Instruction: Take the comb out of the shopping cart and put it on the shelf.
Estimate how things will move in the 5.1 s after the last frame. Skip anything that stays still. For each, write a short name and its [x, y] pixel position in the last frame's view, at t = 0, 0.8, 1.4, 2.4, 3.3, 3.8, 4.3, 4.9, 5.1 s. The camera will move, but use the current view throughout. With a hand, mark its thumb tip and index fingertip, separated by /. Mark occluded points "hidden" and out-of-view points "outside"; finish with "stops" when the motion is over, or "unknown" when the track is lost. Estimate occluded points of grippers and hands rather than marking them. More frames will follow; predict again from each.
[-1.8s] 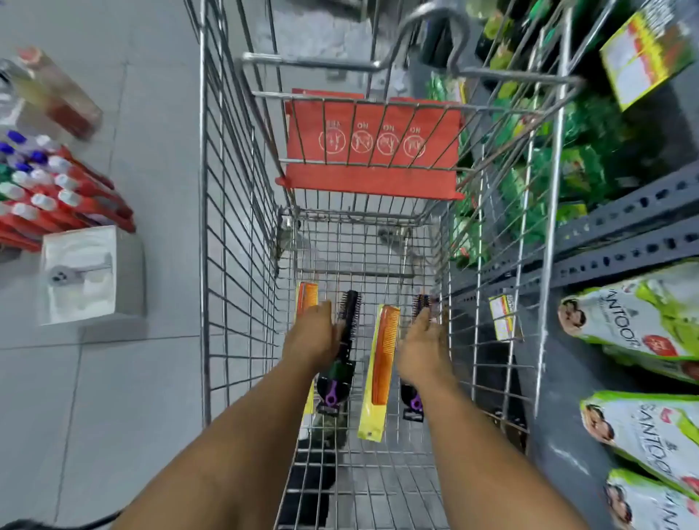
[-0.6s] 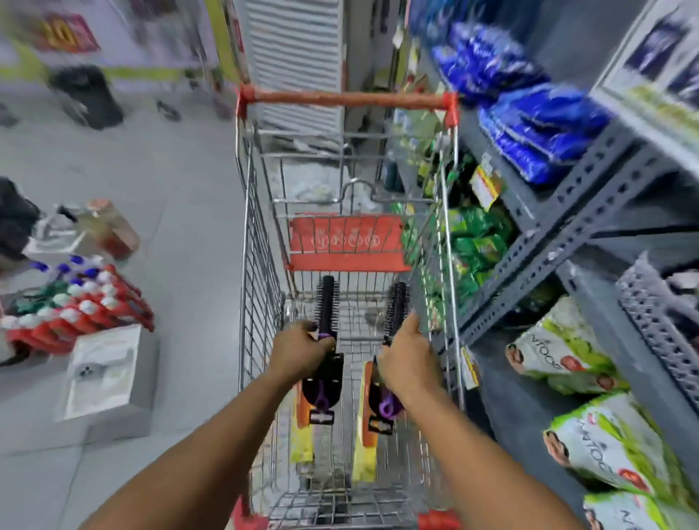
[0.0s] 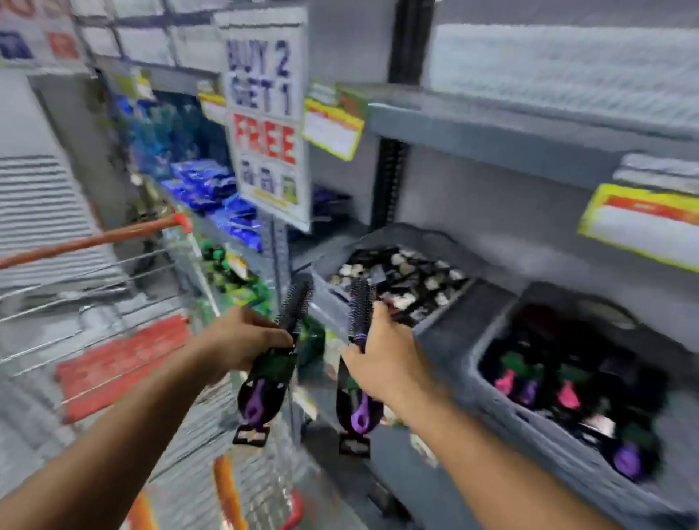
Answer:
black round hairbrush with purple handle: [274, 361] [567, 340] [572, 368] [619, 389] [607, 383] [591, 389] stops
black round hairbrush with purple handle: [358, 366] [651, 368] [647, 410] [651, 424] [648, 418] hidden hidden hidden hidden
left hand: [294, 344]/[284, 349] [586, 327]/[567, 318] [580, 372]/[557, 362] [597, 369]/[593, 370] [604, 375]/[574, 374] [417, 305]/[408, 285] [146, 390]/[130, 359] [140, 520]/[124, 489] outside
right hand: [353, 338]/[377, 298] [642, 345]/[667, 340] [639, 394]/[665, 375] [667, 400]/[664, 384] [650, 398]/[648, 389] [507, 315]/[514, 299] [255, 351]/[262, 313] [217, 456]/[201, 434] [225, 486]/[224, 478]

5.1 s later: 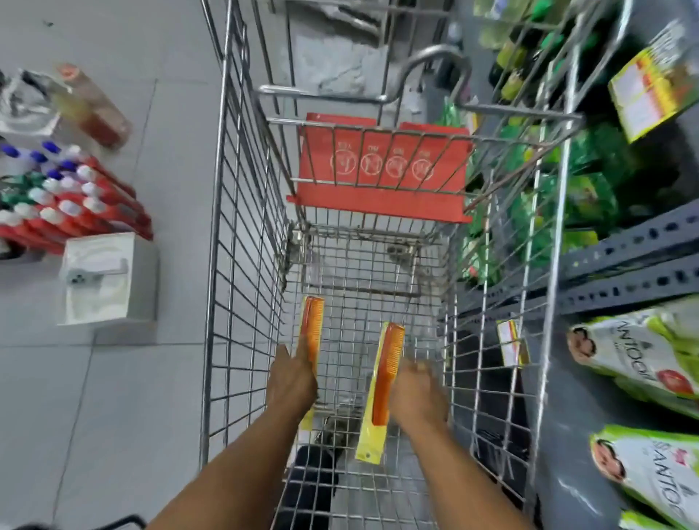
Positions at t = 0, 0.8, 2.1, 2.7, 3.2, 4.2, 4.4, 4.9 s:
orange comb in yellow packet: [309, 358] [317, 359] [338, 359] [417, 375] outside hidden hidden hidden
orange comb in yellow packet: [381, 391] [369, 382] [409, 381] [539, 457] hidden hidden hidden hidden
left hand: [301, 371]/[304, 326] [316, 363]/[318, 369] [337, 370]/[344, 366] [427, 431]/[442, 422] unknown
right hand: [405, 383]/[404, 365] [399, 383]/[398, 381] [412, 365]/[404, 370] [550, 455]/[531, 464] unknown

